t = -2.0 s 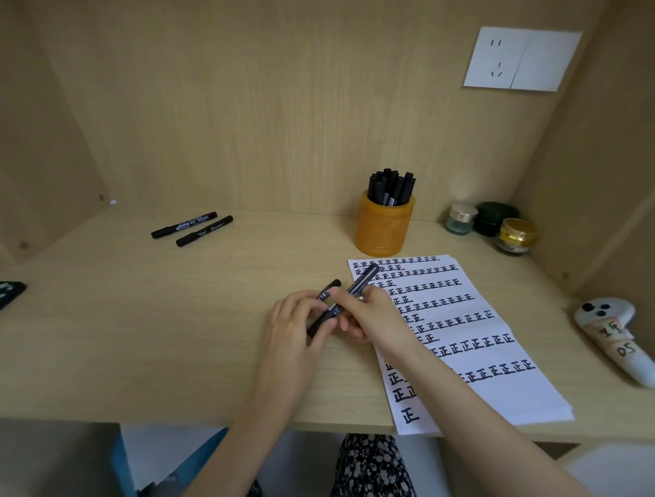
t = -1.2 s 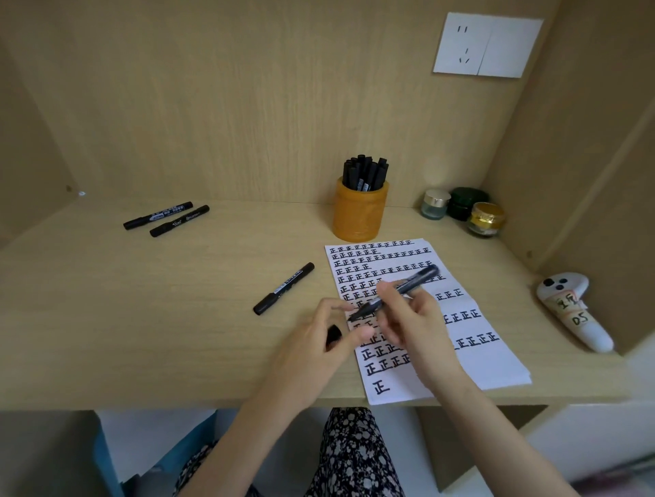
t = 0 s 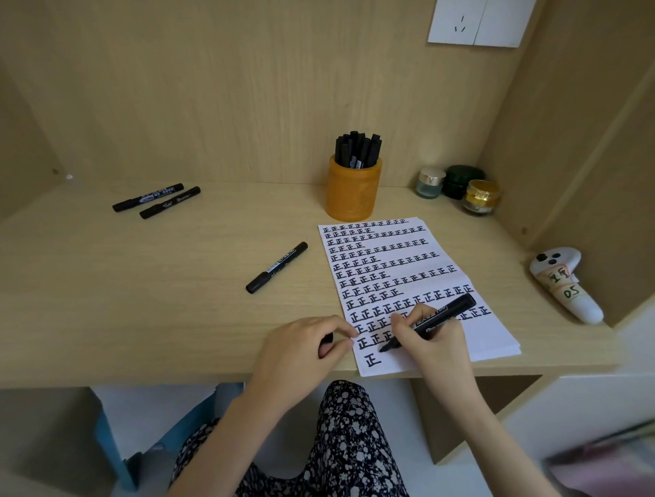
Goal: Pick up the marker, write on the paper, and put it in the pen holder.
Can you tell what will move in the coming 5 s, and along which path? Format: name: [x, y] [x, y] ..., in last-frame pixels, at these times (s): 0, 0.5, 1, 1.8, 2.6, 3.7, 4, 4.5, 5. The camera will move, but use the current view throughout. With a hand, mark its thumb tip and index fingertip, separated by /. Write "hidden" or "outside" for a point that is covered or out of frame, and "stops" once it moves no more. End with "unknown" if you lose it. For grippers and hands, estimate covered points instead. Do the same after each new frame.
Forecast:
black marker: [430, 322] [431, 320] [430, 322] [428, 323] [431, 322] [405, 280] [400, 274] [372, 280] [341, 255]
left hand: [355, 340]/[359, 333] [355, 340]/[360, 333] [355, 340]/[359, 333] [355, 339]/[358, 333] [354, 340]/[359, 333] [345, 320]/[334, 299] [347, 315]/[339, 299] [350, 308]/[347, 296] [326, 270]/[323, 257]
right hand: [391, 314]/[402, 339] [397, 314]/[409, 339] [395, 323]/[409, 343] [390, 319]/[403, 343] [397, 325]/[413, 344] [379, 262]/[401, 289] [374, 258]/[397, 282] [356, 270]/[373, 286] [382, 229]/[369, 255]

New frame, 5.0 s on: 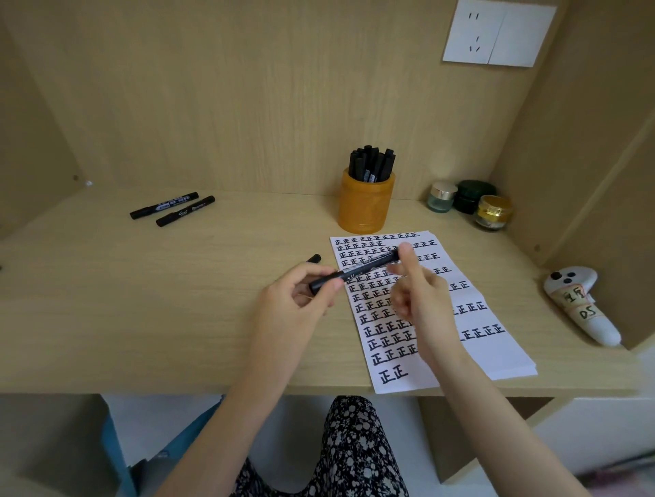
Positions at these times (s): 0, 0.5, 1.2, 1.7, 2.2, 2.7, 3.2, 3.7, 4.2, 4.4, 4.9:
black marker: [357, 271] [358, 250] [384, 143] [381, 163] hidden hidden hidden hidden hidden hidden hidden
black marker: [313, 260] [313, 260] [297, 273] [298, 271] [348, 248] [378, 293] [435, 295] [460, 334] [460, 339] stops
left hand: [343, 285]/[340, 272] [358, 245]/[351, 243] [291, 283]/[289, 266] [288, 281]/[293, 270] [332, 265]/[344, 252] [375, 300]/[382, 320] [371, 306]/[381, 314] [375, 339]/[383, 323] [375, 340]/[380, 326] stops
right hand: [398, 246]/[384, 271] [355, 258]/[357, 249] [384, 142]/[396, 109] [374, 164]/[372, 153] [342, 236]/[335, 251] [364, 280]/[367, 299] [426, 279]/[409, 281] [422, 321]/[441, 343] [425, 329]/[440, 349] [423, 328]/[437, 348] [431, 327]/[448, 349]

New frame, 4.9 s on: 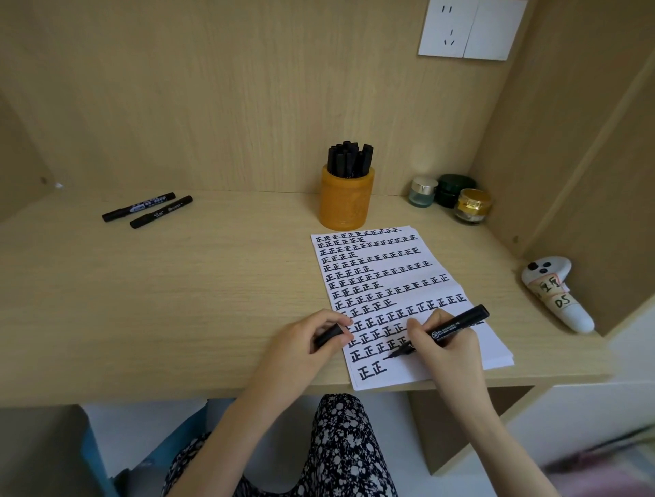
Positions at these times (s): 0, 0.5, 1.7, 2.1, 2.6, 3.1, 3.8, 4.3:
black marker: [439, 332] [439, 332] [438, 335] [437, 337] [448, 333] [442, 334] [452, 320] [417, 294]
left hand: [351, 336]/[357, 323] [352, 336]/[358, 323] [352, 336]/[358, 323] [351, 336]/[357, 322] [352, 337]/[357, 322] [351, 338]/[357, 324] [350, 336]/[343, 319] [358, 336]/[342, 314]
right hand: [409, 321]/[426, 342] [409, 325]/[427, 345] [407, 331]/[426, 349] [406, 330]/[425, 352] [417, 329]/[438, 346] [410, 324]/[427, 347] [417, 300]/[434, 328] [392, 273]/[417, 302]

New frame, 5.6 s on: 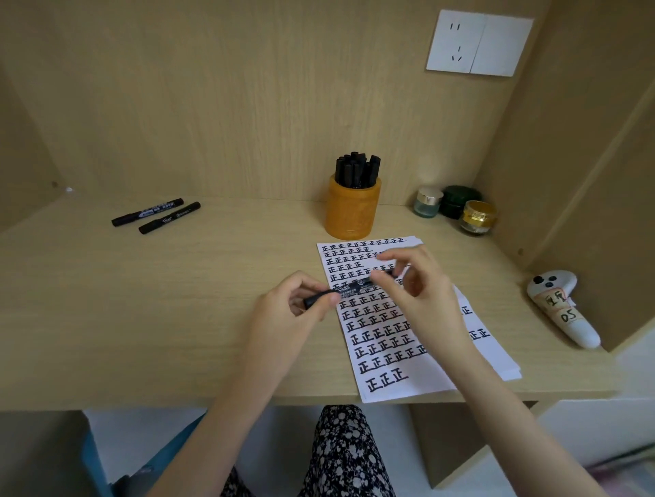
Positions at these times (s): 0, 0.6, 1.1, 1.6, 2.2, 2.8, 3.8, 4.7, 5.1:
black marker: [351, 288] [363, 214] [375, 154] [370, 169] hidden hidden hidden hidden hidden
black marker: [170, 217] [170, 217] [170, 217] [170, 217] [170, 217] [171, 216] [264, 274] [347, 274] [375, 305]
black marker: [147, 212] [147, 212] [147, 212] [147, 212] [147, 212] [149, 208] [258, 267] [289, 291] [289, 291]
left hand: [340, 299]/[334, 293] [319, 242]/[329, 244] [314, 271]/[325, 272] [315, 270]/[326, 270] [248, 257]/[255, 251] [177, 219]/[155, 197] [262, 279]/[258, 258] [338, 293]/[353, 265] [374, 320]/[372, 307]
right hand: [370, 272]/[375, 256] [359, 207]/[363, 169] [379, 150]/[391, 121] [366, 171]/[366, 162] [294, 248]/[289, 251] [257, 263]/[259, 263] [281, 272]/[281, 277] [327, 275]/[326, 277] [364, 294]/[357, 299]

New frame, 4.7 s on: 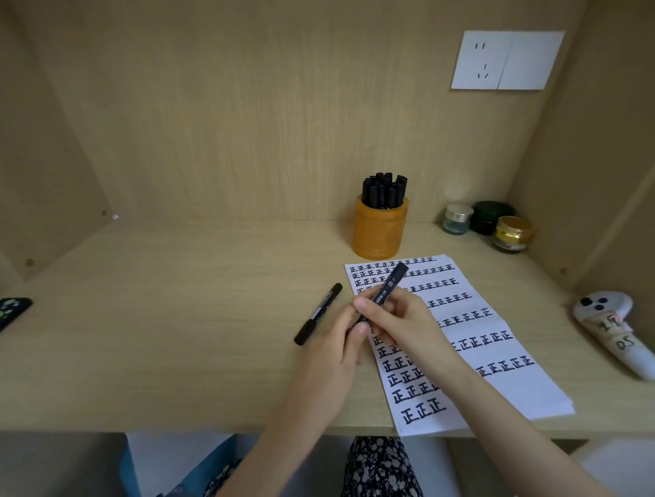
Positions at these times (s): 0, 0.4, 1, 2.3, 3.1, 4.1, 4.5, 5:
black marker: [378, 298] [413, 335] [503, 368] [510, 377] [514, 377] [508, 378] [517, 375] [526, 369]
left hand: [370, 319]/[384, 291] [408, 348]/[405, 334] [403, 381]/[401, 355] [403, 380]/[402, 360] [401, 380]/[400, 362] [403, 380]/[402, 362] [403, 381]/[402, 361] [402, 379]/[390, 362]
right hand: [358, 299]/[356, 300] [397, 320]/[389, 324] [454, 347]/[462, 369] [461, 356]/[474, 386] [466, 361]/[482, 389] [459, 365]/[474, 392] [468, 365]/[486, 390] [476, 337]/[480, 365]

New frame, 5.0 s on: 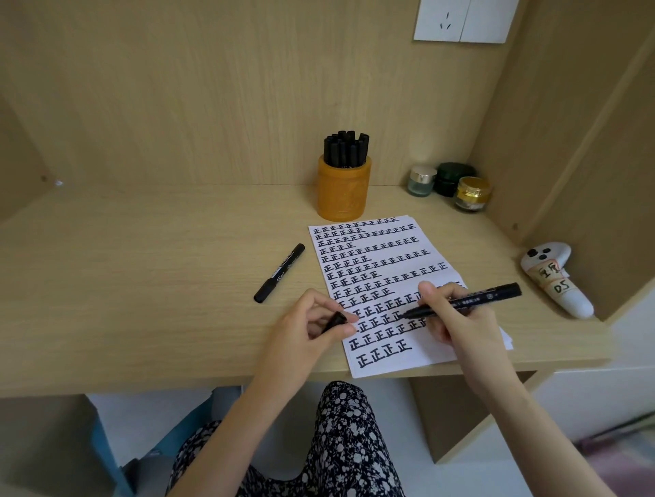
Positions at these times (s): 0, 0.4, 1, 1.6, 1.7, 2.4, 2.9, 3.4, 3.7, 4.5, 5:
black marker: [461, 302] [412, 283] [379, 292] [352, 269] [344, 272] [364, 161] [364, 123] [350, 136] stops
black marker: [279, 273] [279, 273] [279, 273] [279, 273] [279, 273] [281, 256] [283, 254] [286, 249] [289, 251] [292, 256] [302, 252]
left hand: [356, 327]/[345, 313] [355, 324]/[344, 302] [363, 320]/[347, 314] [337, 284]/[330, 275] [336, 278]/[329, 269] [294, 265]/[284, 246] [282, 272]/[283, 261] [279, 262]/[283, 253] [282, 262]/[286, 252] [284, 264]/[287, 254] [309, 201]/[292, 176]
right hand: [425, 283]/[429, 310] [381, 265]/[407, 294] [359, 276]/[376, 297] [382, 243]/[395, 241] [362, 258]/[367, 243] [366, 150]/[382, 112] [366, 115]/[377, 84] [346, 125]/[352, 102] [344, 125]/[348, 108] stops

